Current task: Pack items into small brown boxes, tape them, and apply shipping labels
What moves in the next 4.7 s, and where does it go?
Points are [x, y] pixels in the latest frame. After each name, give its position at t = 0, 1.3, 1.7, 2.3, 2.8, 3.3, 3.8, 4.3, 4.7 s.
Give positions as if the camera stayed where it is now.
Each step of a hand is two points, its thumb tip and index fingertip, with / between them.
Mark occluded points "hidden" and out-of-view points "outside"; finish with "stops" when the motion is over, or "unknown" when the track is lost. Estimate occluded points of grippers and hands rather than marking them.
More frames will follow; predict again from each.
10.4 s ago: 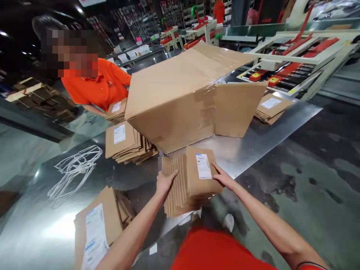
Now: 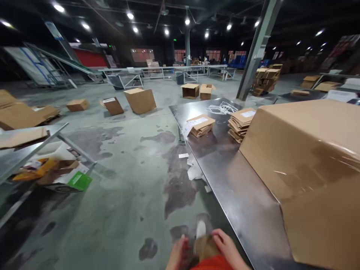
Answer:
stack of blank flat boxes: [201, 128] [196, 119] stops
strip of shipping labels: [190, 127] [190, 127] [190, 127] [183, 131] [181, 122] [186, 126] [183, 122] [179, 116] [179, 115]
flat brown box: [201, 122] [198, 120] [197, 123] [197, 123] [197, 123] [199, 125] [242, 109] [245, 114] [245, 114]
right hand: [213, 235]/[211, 237] [205, 124]/[201, 128] [202, 124]/[208, 128] [196, 119]/[199, 117] [192, 117]/[195, 116] [196, 126]/[199, 128] [232, 107]/[240, 108] [180, 115]/[182, 114] [179, 110]/[184, 111]

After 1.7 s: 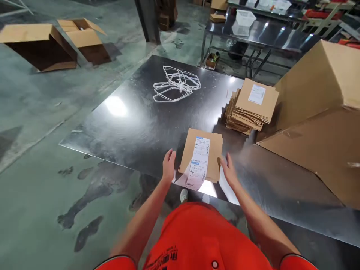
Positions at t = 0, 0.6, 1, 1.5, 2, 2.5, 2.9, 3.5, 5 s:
strip of shipping labels: [197, 168] [200, 193] [184, 187] [197, 181] [194, 188] [190, 198] [188, 197] [205, 204] [187, 175]
flat brown box: [201, 154] [201, 154] [201, 154] [203, 153] [268, 95] [263, 100] stops
left hand: [174, 153]/[176, 153] [199, 196]/[195, 194] [178, 186]/[177, 181] [195, 179]/[193, 180] unknown
right hand: [221, 157]/[224, 149] [190, 147]/[188, 137] [186, 152]/[184, 142] [222, 171]/[220, 165] [282, 109]/[286, 104] [203, 202]/[194, 187] [195, 203]/[186, 176] [204, 201]/[209, 202] [194, 159]/[192, 147]

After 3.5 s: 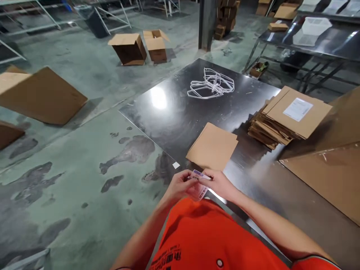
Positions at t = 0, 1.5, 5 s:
strip of shipping labels: [198, 184] [193, 160] [198, 166]
white shipping label: hidden [198, 145] [208, 148]
left hand: [198, 180]/[195, 174] [188, 161]/[190, 161] [193, 170]/[191, 172]
right hand: [198, 178]/[201, 183] [203, 149]/[206, 139] [211, 145]/[217, 138]

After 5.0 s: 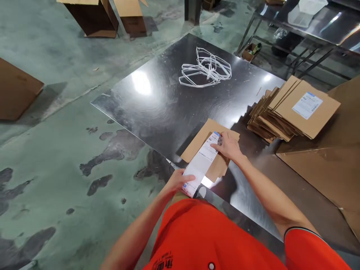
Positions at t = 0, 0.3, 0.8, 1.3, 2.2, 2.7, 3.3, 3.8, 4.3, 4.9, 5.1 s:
strip of shipping labels: [198, 168] [198, 167] [188, 185] [176, 163] [196, 161] [207, 170] [211, 187] [209, 192] [216, 181] [198, 179] [198, 178]
flat brown box: [210, 150] [210, 150] [210, 150] [204, 158] [269, 129] [308, 108] stops
white shipping label: [209, 148] [209, 147] [204, 152] [199, 158] [269, 124] [308, 104] stops
white shipping label: hidden hidden hidden hidden hidden hidden hidden hidden [223, 167] [219, 142] [218, 142]
left hand: [196, 178]/[193, 178] [195, 178]/[192, 178] [186, 193]/[181, 195] [179, 162]/[175, 165] [203, 166]/[193, 165] [214, 176]/[205, 173] [205, 194]/[203, 173] [214, 188]/[212, 187] [213, 193]/[214, 186] [213, 172]/[215, 175] [212, 169]/[214, 171]
right hand: [213, 144]/[218, 136] [212, 145]/[218, 136] [203, 142]/[208, 131] [191, 152]/[194, 139] [285, 151]/[278, 148] [221, 186]/[211, 172] [224, 176]/[216, 175] [216, 185]/[217, 165] [233, 155]/[233, 156] [220, 138]/[224, 132] [219, 139]/[222, 133]

